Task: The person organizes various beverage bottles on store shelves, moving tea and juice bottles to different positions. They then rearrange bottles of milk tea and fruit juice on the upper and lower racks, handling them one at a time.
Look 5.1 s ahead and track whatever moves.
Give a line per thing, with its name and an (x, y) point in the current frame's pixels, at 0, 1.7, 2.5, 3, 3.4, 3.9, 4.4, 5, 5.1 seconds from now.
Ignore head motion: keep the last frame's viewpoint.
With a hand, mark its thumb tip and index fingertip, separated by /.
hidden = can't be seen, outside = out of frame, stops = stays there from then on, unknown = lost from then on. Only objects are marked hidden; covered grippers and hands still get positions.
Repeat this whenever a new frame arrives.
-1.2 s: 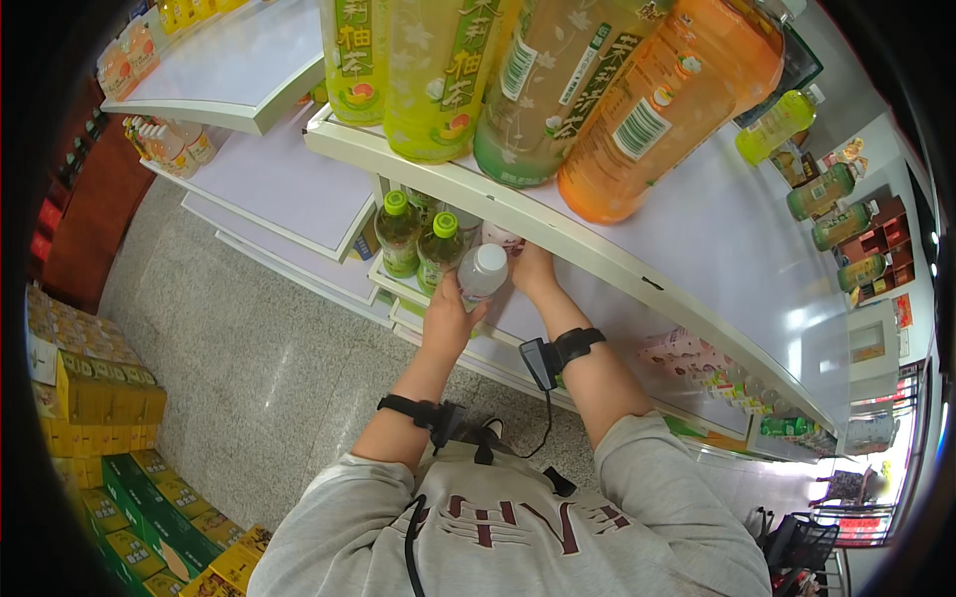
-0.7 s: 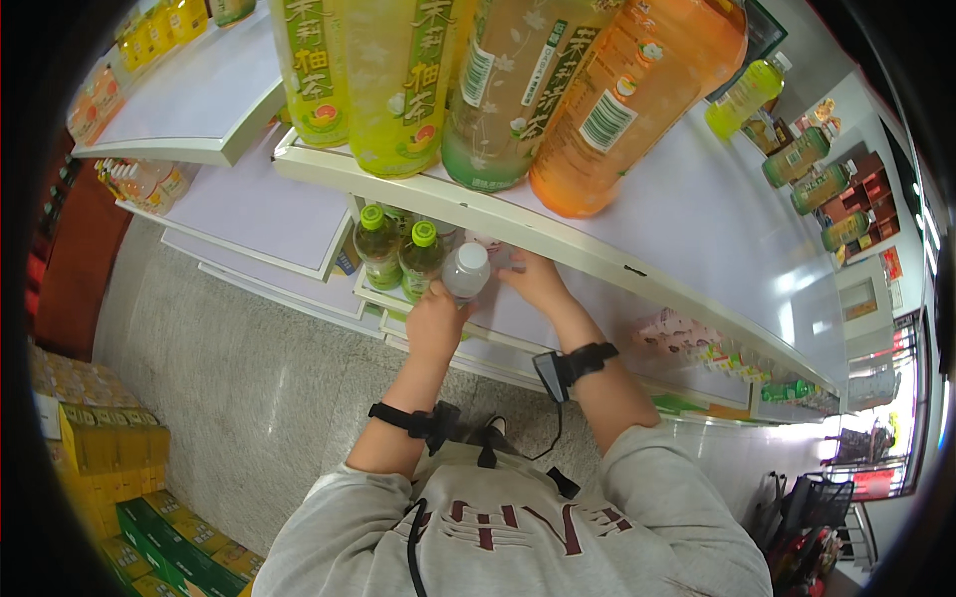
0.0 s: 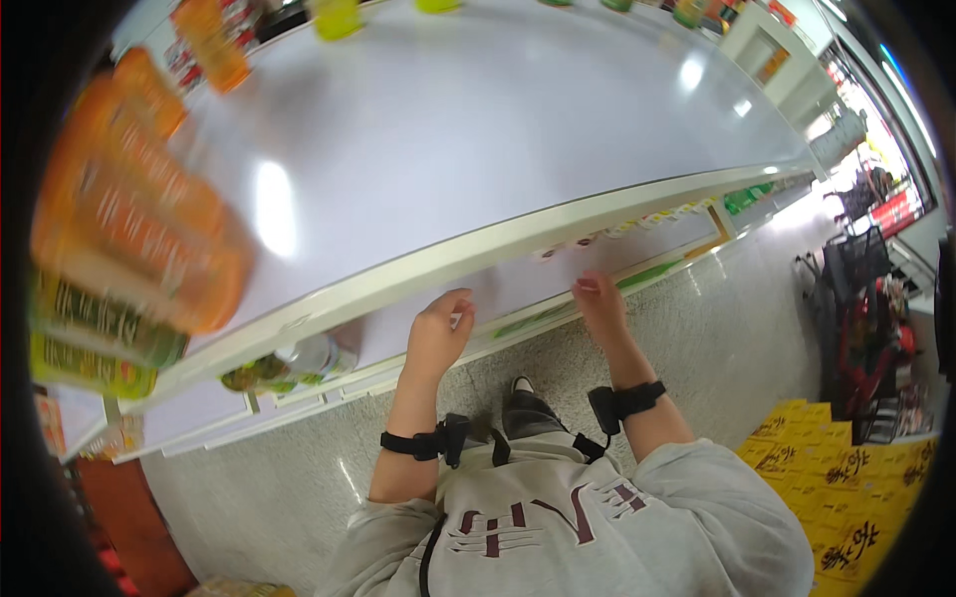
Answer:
pink drink bottle: hidden hidden (548, 217) (388, 258) (360, 256) (351, 274) (369, 301) stops
left hand: (471, 311)/(466, 294) (520, 254)/(508, 243) (396, 334)/(357, 333) (396, 338)/(360, 331) (403, 332)/(367, 331) (398, 340)/(360, 337) (404, 352)/(397, 364) (589, 252)/(577, 243) (610, 244)/(593, 219)
right hand: (573, 288)/(579, 277) (576, 234)/(583, 220) (550, 219)/(558, 197) (407, 271)/(399, 242) (383, 261)/(377, 250) (375, 293)/(370, 272) (471, 278)/(467, 268) (656, 271)/(651, 272) (669, 279)/(664, 281)

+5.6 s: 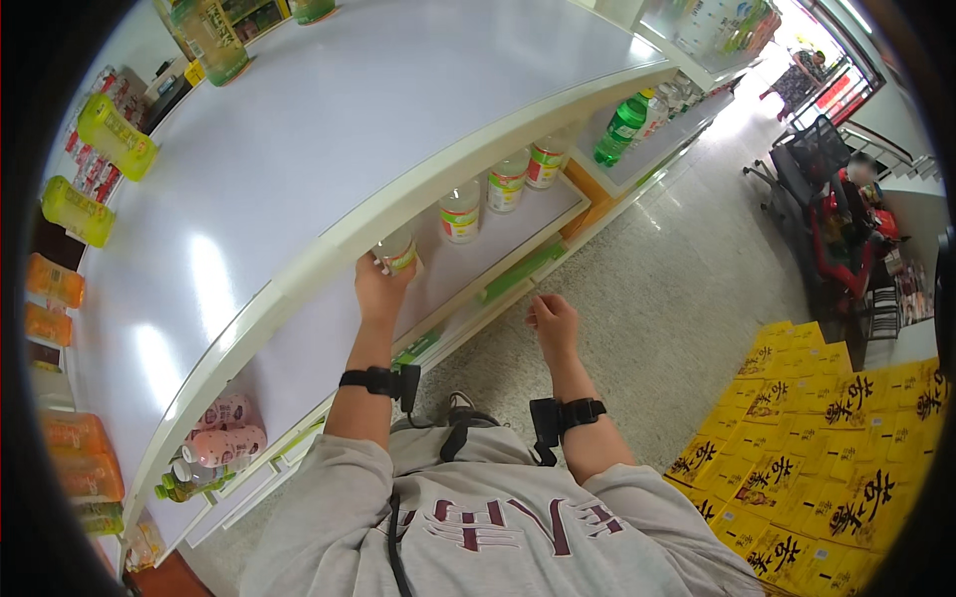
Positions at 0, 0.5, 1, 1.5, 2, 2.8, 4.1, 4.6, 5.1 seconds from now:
pale drink bottle with yellow-green label: (394, 251) (276, 392) (244, 422) (237, 430) (231, 436) stops
pale drink bottle with yellow-green label: (459, 210) (477, 236) (471, 221) (311, 332) (248, 378) (251, 366) (228, 390) stops
pale drink bottle with yellow-green label: (506, 181) (506, 181) (506, 181) (506, 181) (506, 181) (506, 181) (495, 173) (432, 219) (268, 405)
left hand: (413, 260)/(380, 251) (302, 374)/(272, 371) (282, 412)/(255, 416) (283, 419)/(249, 421) (285, 435)/(257, 430) (267, 491)/(269, 484) (511, 197)/(471, 179) (416, 224)/(390, 214) (293, 388)/(266, 412)
right hand: (536, 297)/(532, 299) (468, 235)/(495, 209) (480, 206)/(495, 180) (348, 296)/(347, 274) (274, 367)/(258, 347) (280, 342)/(277, 333) (606, 237)/(606, 232) (545, 204)/(558, 187) (538, 173)/(556, 145)

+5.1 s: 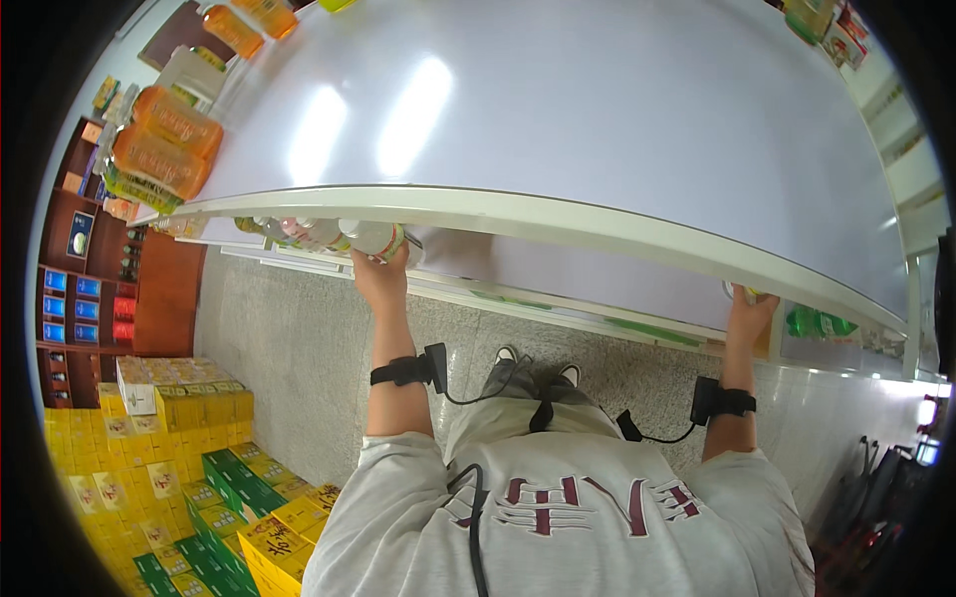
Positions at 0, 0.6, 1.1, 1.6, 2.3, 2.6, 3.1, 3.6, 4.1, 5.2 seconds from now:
pale drink bottle with yellow-green label: (745, 293) (724, 280) (458, 212) (396, 192) (423, 214) hidden hidden hidden hidden hidden
left hand: (406, 243)/(369, 239) (396, 239)/(359, 231) (404, 242)/(362, 229) (370, 294)/(357, 286) (372, 327)/(370, 321) (407, 307)/(408, 306) (629, 317)/(629, 313) (787, 321)/(790, 293) (792, 329)/(791, 294) (794, 342)/(784, 318)
right hand: (739, 278)/(771, 272) (740, 270)/(758, 268) (502, 207)/(511, 185) (422, 203)/(428, 173) (448, 203)/(454, 186) (573, 271)/(572, 274) (659, 505)/(655, 504) (727, 539)/(726, 532) (814, 424)/(820, 415) (823, 328)/(832, 308)

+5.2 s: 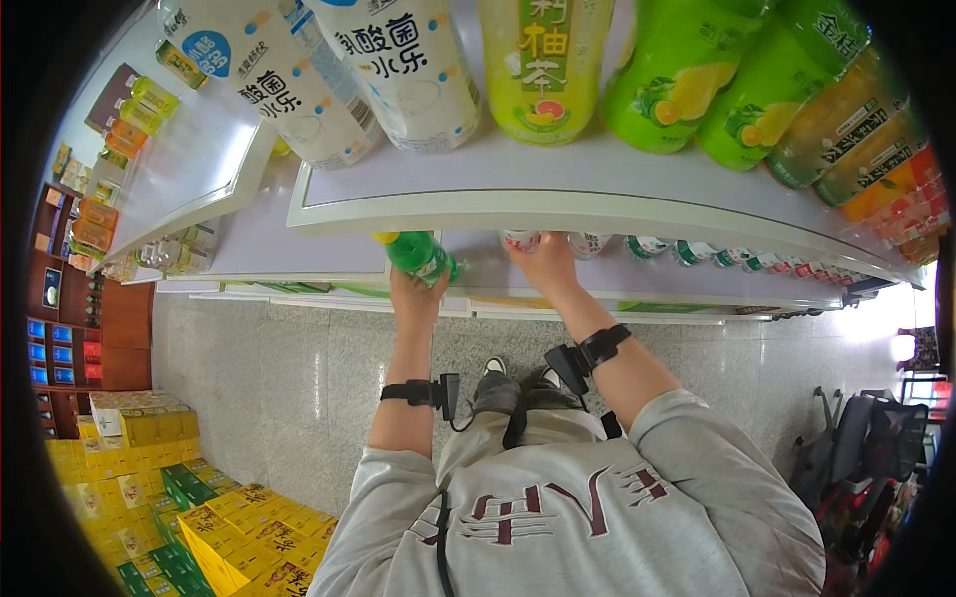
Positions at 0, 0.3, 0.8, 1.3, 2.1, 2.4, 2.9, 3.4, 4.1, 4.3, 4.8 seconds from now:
water bottle with red-lettered white label: (521, 240) (519, 238) hidden hidden hidden hidden hidden hidden (427, 220) stops
clear bottle with white cap and black-lettered label: (589, 243) (589, 243) hidden hidden (594, 238) (593, 236) (586, 242) (480, 253) stops
water bottle with green cap: (647, 246) (647, 246) (647, 246) (647, 246) (647, 246) (655, 242) (653, 245) (626, 241) (525, 215) (527, 215) (512, 222)
left hand: (448, 271)/(419, 246) (453, 273)/(423, 247) (407, 294)/(400, 282) (417, 294)/(417, 288) (579, 254)/(549, 228) (586, 241)/(552, 215) (590, 240)/(555, 220) (504, 264)/(463, 249) (505, 267)/(462, 247) (502, 269)/(457, 249) (508, 286)/(485, 295)
right hand: (509, 247)/(531, 219) (508, 241)/(519, 223) (456, 208)/(458, 185) (460, 215)/(462, 195) (650, 279)/(649, 265) (641, 263)/(662, 237) (632, 241)/(657, 213) (622, 225)/(634, 210) (523, 201)/(521, 183) (521, 201)/(519, 184) (518, 206)/(519, 191)

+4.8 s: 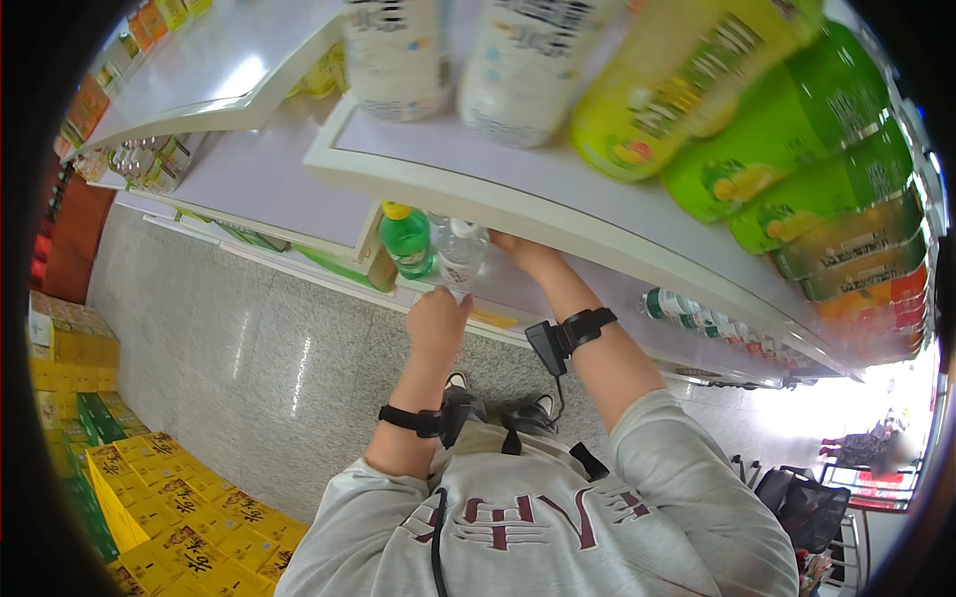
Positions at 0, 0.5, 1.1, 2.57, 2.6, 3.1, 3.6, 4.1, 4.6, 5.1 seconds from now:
water bottle with green cap: (490, 236) hidden hidden (484, 204) (484, 204) (484, 204) hidden hidden hidden hidden
water bottle with green cap: (663, 304) (663, 304) (657, 307) (505, 268) (506, 268) (513, 263) (482, 268) stops
water bottle with green cap: (690, 316) (690, 316) (690, 316) (551, 229) (548, 227) (530, 215) (529, 246) stops
water bottle with green cap: (713, 327) (713, 327) (713, 327) (713, 327) (713, 327) (713, 327) (713, 327) (713, 327) (722, 332) (662, 316)
left hand: (470, 298)/(444, 301) (601, 321)/(595, 290) (655, 307)/(639, 275) (512, 295)/(476, 268) (512, 296)/(476, 268) (517, 293)/(484, 266) (494, 293)/(456, 267) (501, 296)/(477, 288) (722, 327)/(719, 302) (667, 311)/(644, 283)
right hand: (498, 221)/(503, 207) (662, 330)/(658, 323) (684, 339)/(693, 324) (551, 240)/(559, 212) (543, 239)/(548, 211) (532, 225)/(538, 216) (594, 302)/(591, 274) (720, 346)/(718, 338) (731, 353)/(744, 336) (719, 337)/(730, 324)

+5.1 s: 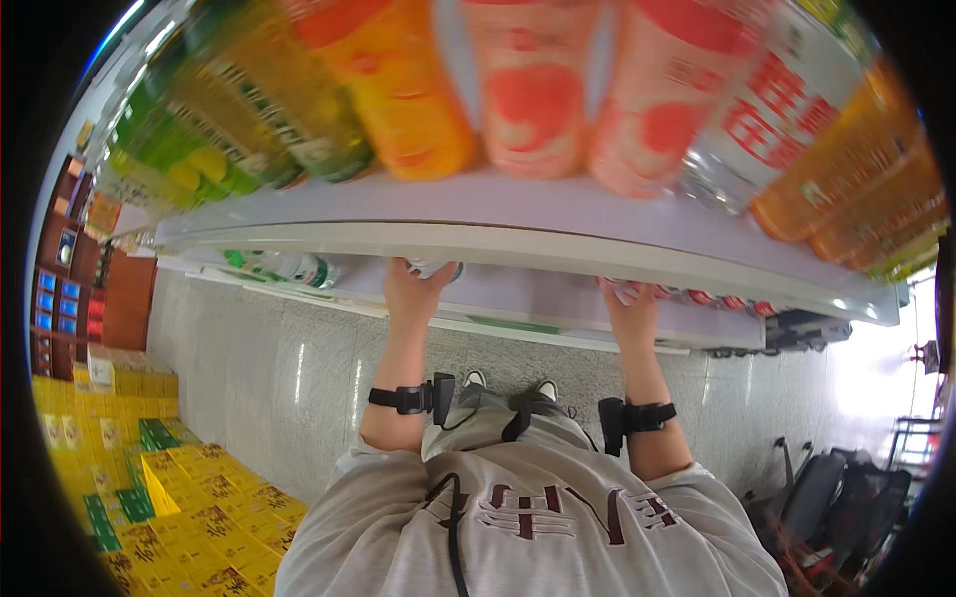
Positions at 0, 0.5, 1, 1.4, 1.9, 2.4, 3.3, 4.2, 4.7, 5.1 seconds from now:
water bottle with green cap: (432, 269) (331, 267) (333, 261) stops
water bottle with red cap and label: (626, 288) (615, 284) (442, 245) (360, 226) (359, 226) (366, 243) hidden hidden hidden (345, 238)
water bottle with red cap and label: (666, 291) (666, 291) (666, 291) (666, 291) (666, 291) (666, 291) hidden (667, 292) (431, 260) (370, 257)
water bottle with red cap and label: (701, 297) hidden hidden hidden hidden hidden hidden (719, 300) (704, 289) (611, 253)
left hand: (453, 262)/(419, 239) (351, 270)/(318, 257) (352, 273)/(315, 253) (349, 276)/(313, 253) (360, 283)/(327, 272) (361, 290)/(325, 284) (357, 300)/(340, 293) (680, 292)/(672, 265) (458, 267)/(416, 246) (389, 270)/(351, 255)
right hand: (604, 287)/(633, 268) (627, 269)/(652, 254) (470, 226)/(474, 210) (370, 235)/(377, 210) (377, 233)/(377, 212) (373, 247)/(381, 226) (472, 259)/(474, 249) (702, 295)/(722, 287) (712, 277)/(740, 267) (642, 234)/(661, 210)

